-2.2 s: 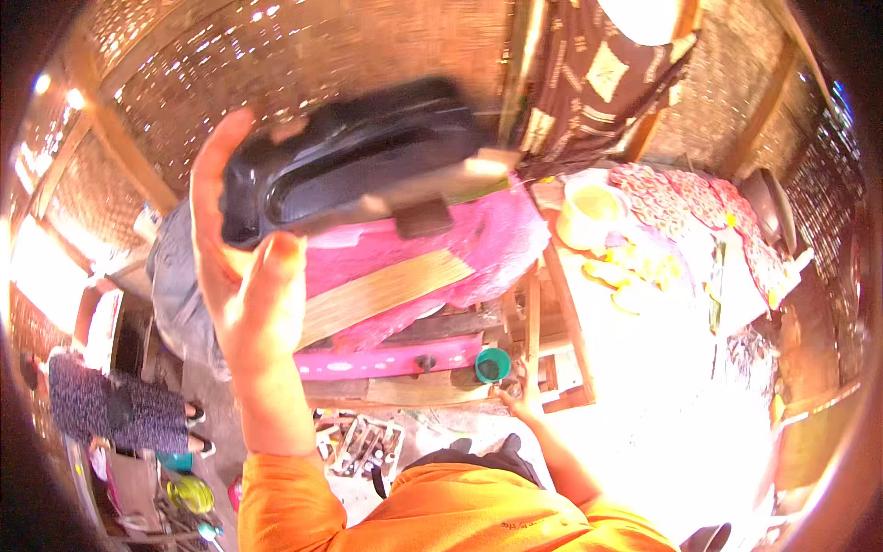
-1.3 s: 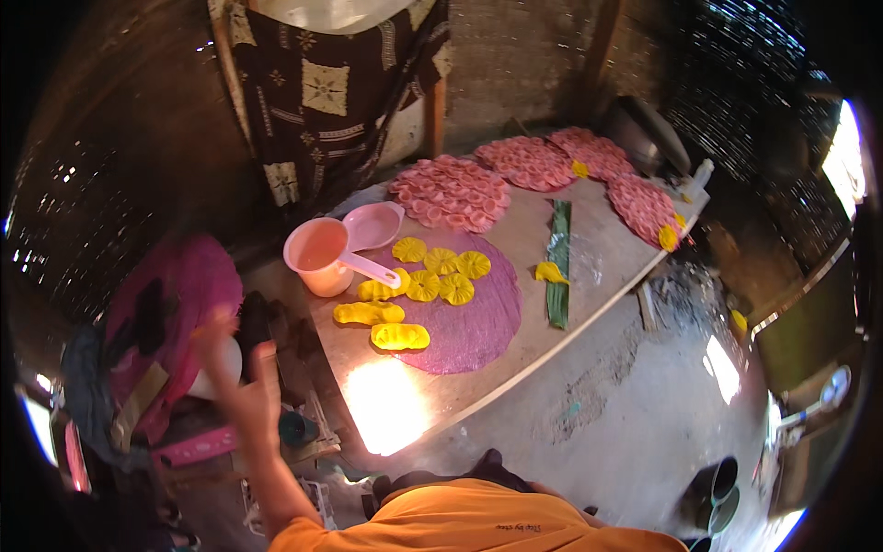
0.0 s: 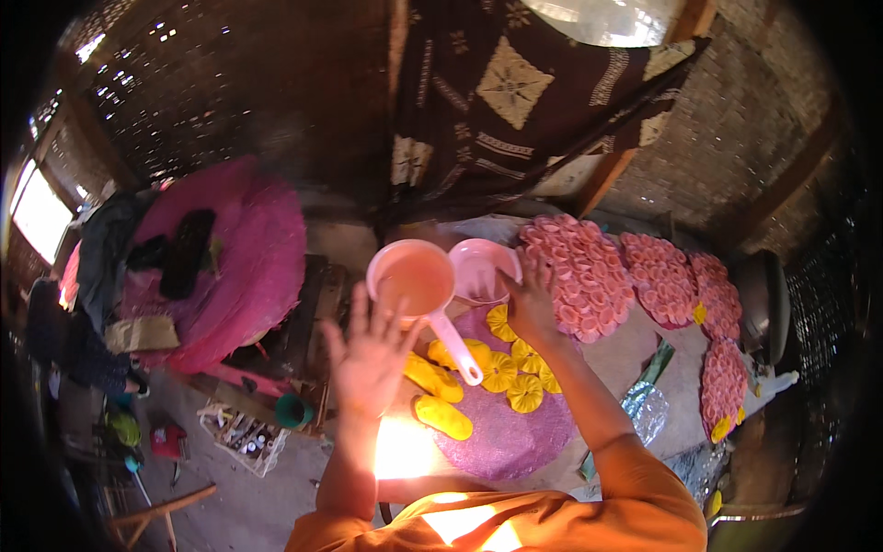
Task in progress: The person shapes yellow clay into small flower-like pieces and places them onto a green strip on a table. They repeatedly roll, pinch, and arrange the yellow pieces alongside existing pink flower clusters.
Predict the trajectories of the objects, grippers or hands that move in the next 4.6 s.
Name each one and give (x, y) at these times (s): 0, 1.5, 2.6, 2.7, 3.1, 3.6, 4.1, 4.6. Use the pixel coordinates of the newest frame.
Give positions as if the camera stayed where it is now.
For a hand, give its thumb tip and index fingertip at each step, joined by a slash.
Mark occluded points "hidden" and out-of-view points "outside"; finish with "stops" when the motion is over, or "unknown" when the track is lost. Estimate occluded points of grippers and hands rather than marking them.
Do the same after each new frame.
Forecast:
thick yellow clay log: (443, 417) (443, 417) (445, 421) (432, 430) (553, 439) (625, 464) (547, 447) (500, 416)
small yellow clay lump: (615, 424) (615, 424) (639, 407) (646, 401) (643, 410) (668, 392) (689, 374) (691, 396)
left hand: (324, 321)/(361, 286) (648, 320)/(631, 291) (437, 414)/(426, 407) (428, 418)/(417, 411) (546, 407)/(540, 405) (629, 432)/(614, 415) (544, 443)/(525, 425) (487, 407)/(478, 387)
right hand: (503, 301)/(497, 273) (679, 394)/(652, 372) (640, 402)/(642, 392) (653, 390)/(646, 389) (637, 383)/(631, 404) (625, 418)/(622, 421) (707, 341)/(693, 359) (706, 368)/(698, 364)

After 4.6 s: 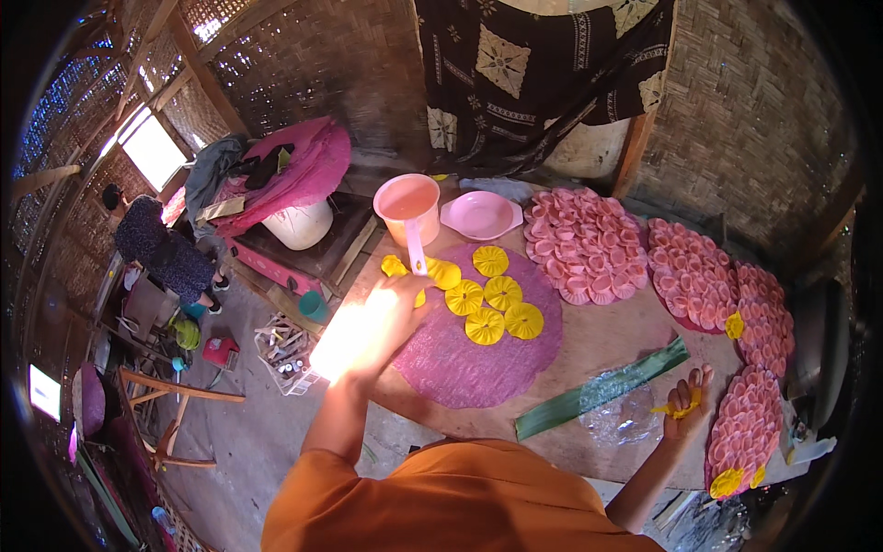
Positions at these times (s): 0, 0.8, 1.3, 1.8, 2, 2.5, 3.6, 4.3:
thick yellow clay log: (417, 297) (397, 329) stops
small yellow clay lump: (683, 403) (689, 429) (678, 420) (629, 377) hidden hidden (587, 390) (600, 409)
left hand: (432, 311)/(428, 289) (441, 287)/(454, 279) (475, 265)/(484, 236) (591, 308)/(630, 297) (549, 403)/(619, 328) (539, 395)/(572, 431) (608, 351)/(634, 378) (575, 404)/(584, 404)
right hand: (713, 376)/(705, 368) (721, 407)/(714, 402) (706, 390)/(704, 380) (600, 358)/(625, 317) (533, 420)/(566, 348) (488, 524)/(494, 435) (633, 421)/(658, 391) (601, 407)/(619, 404)

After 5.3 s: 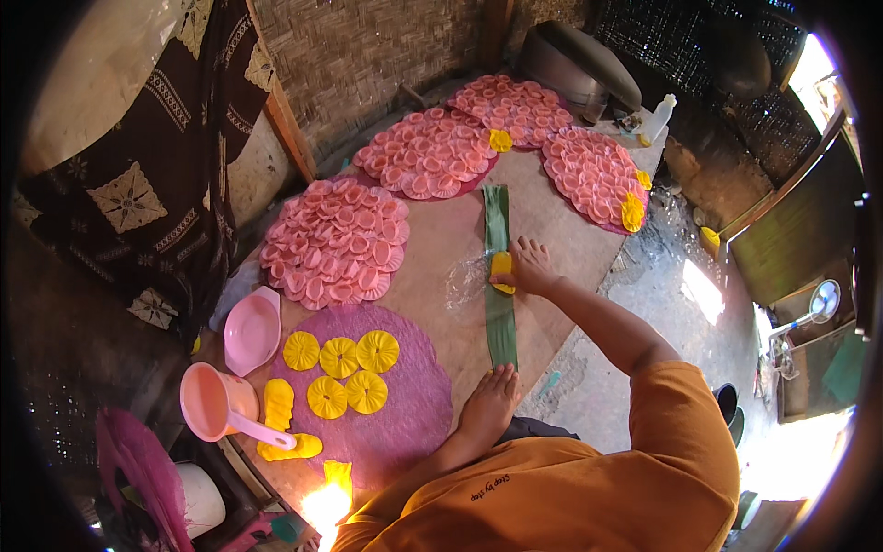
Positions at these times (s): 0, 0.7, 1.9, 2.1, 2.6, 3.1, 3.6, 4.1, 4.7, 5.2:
clear plastic sheet: (480, 280) (513, 284) (489, 338) stops
yellow clay flower piece: hidden hidden (463, 296) (462, 293) (477, 307) (495, 327) (493, 342) (454, 343) (378, 346) (361, 368)
left hand: (518, 395)/(512, 373) (481, 324)/(455, 307) (427, 295)/(446, 286) (429, 297)/(450, 287) (462, 304)/(465, 301) (466, 314)/(473, 305) (481, 341)/(487, 327) (438, 357)/(433, 339) (365, 421)/(357, 398) (368, 433)/(361, 413)
right hand: (491, 282)/(511, 248) (486, 267)/(495, 242) (500, 268)/(499, 262) (485, 282)/(474, 285) (489, 303)/(487, 279) (502, 320)/(496, 313) (503, 340)/(492, 332) (480, 363)/(455, 353) (398, 368)/(390, 357) (385, 373)/(370, 377)

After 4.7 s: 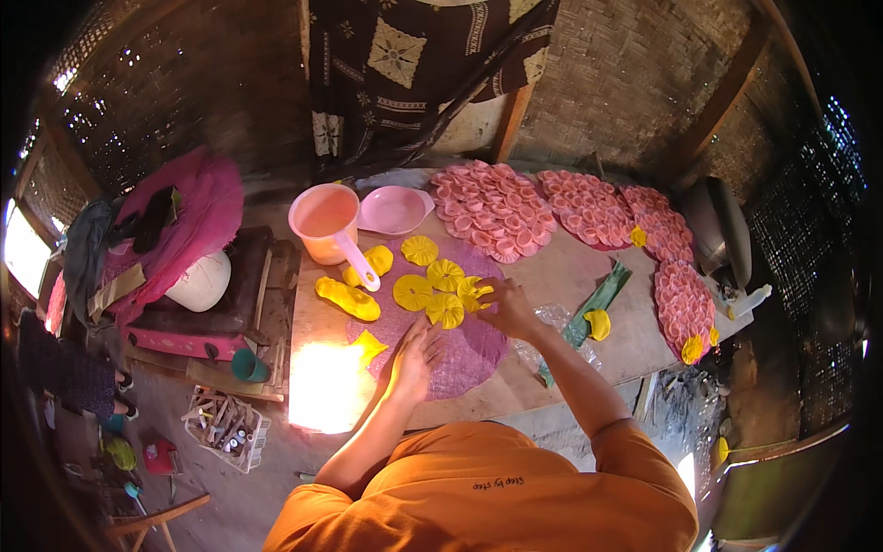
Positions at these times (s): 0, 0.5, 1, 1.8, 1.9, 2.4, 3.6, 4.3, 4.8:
yellow clay flower piece: (477, 291) (450, 298) (467, 297) (496, 336) (500, 338) (524, 334) (541, 338) (531, 348) (532, 352)
ribbed yellow clay disc: (444, 309) (444, 312) (450, 310) (500, 337) (506, 338) (532, 332) (544, 339) (533, 347) (534, 351)
left hand: (423, 330)/(424, 317) (414, 343)/(413, 331) (415, 327)/(430, 325) (492, 351)/(493, 334) (499, 348)/(501, 335) (523, 348)/(517, 307) (513, 329)/(526, 327) (512, 347)/(508, 366) (515, 352)/(514, 365)
right hand: (477, 317)/(477, 306) (462, 315)/(449, 309) (482, 323)/(458, 311) (522, 364)/(509, 341) (527, 354)/(536, 319) (533, 343)/(548, 302) (550, 341)/(563, 327) (548, 357)/(552, 343) (548, 363)/(550, 351)

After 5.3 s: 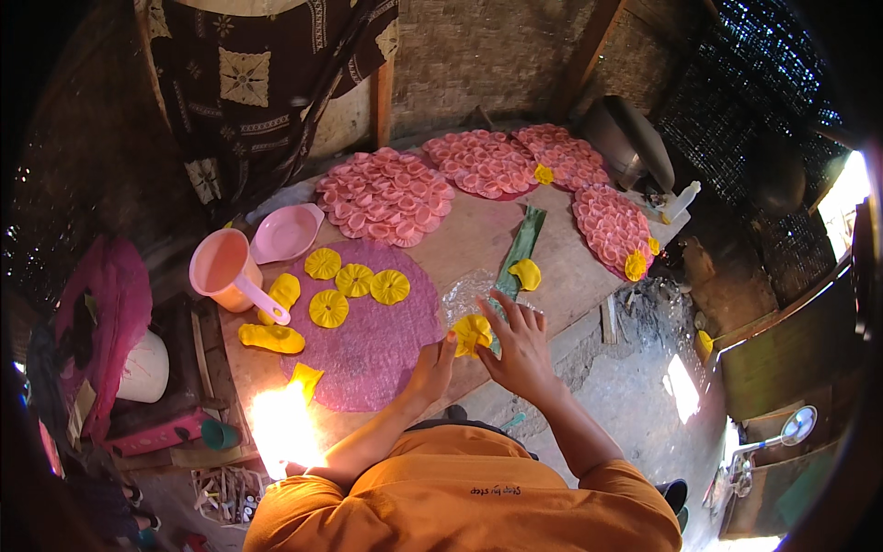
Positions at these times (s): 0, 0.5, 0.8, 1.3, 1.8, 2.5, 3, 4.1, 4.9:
small yellow clay lump: (526, 273) (526, 273) (526, 273) (526, 273) (526, 273) (526, 273) (526, 273) hidden (427, 330)
yellow clay flower piece: (470, 334) (489, 346) (510, 311) (557, 195) (544, 198) (568, 196) stops
ribbed yellow clay disc: (470, 334) (489, 346) (510, 311) (557, 195) (544, 198) (568, 196) stops
left hand: (451, 334)/(455, 349) (465, 334)/(469, 355) (464, 317)/(481, 316) (457, 281)/(465, 282) (468, 281)/(467, 281) (482, 274)/(478, 268) (483, 281)/(482, 277) (496, 240)/(518, 242) (377, 338)/(416, 325)
right hand: (484, 345)/(483, 304) (499, 351)/(494, 302) (522, 308)/(521, 265) (554, 195)/(563, 175) (547, 196)/(547, 173) (570, 177)/(578, 158) (515, 288)/(521, 269) (519, 300)/(557, 218) (346, 263)/(337, 232)

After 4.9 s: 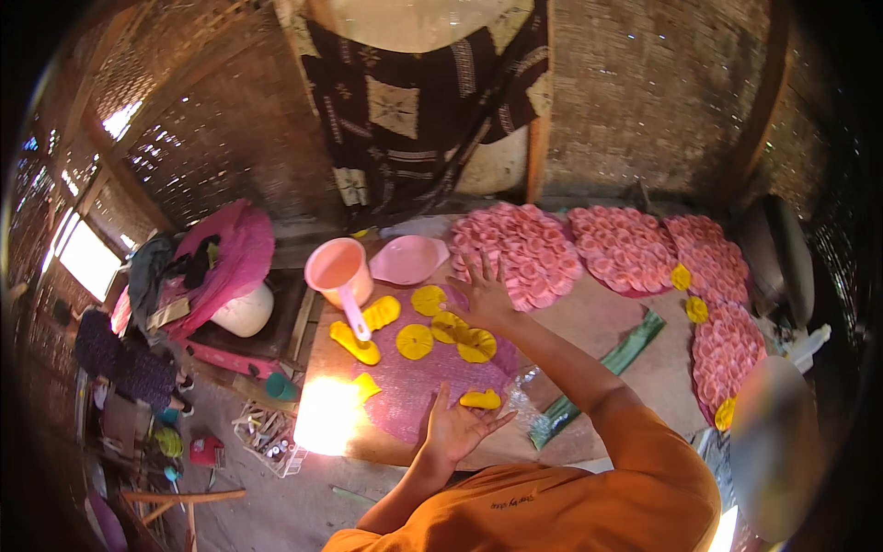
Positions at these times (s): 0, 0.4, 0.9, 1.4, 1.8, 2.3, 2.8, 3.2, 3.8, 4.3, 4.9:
small yellow clay lump: (480, 400) (418, 428) (399, 334) (522, 345) (557, 379) hidden hidden hidden hidden (485, 374) (499, 398)
left hand: (442, 384)/(479, 390) (382, 398)/(400, 407) (396, 320)/(431, 301) (463, 326)/(504, 309) (499, 346)/(538, 326) (505, 376)/(526, 356) (496, 392)/(521, 384) (489, 389)/(513, 387) (499, 382)/(525, 385) (496, 338)/(525, 337) (515, 363)/(547, 364)
right hand: (447, 308)/(451, 276) (421, 293)/(427, 268) (453, 381)/(435, 337) (464, 426)/(473, 357) (505, 379)/(495, 326) (453, 443)/(495, 375) (406, 467)/(457, 390) (425, 469)/(444, 386) (427, 520)/(423, 445) (565, 370)/(570, 354) (547, 388)/(549, 377)

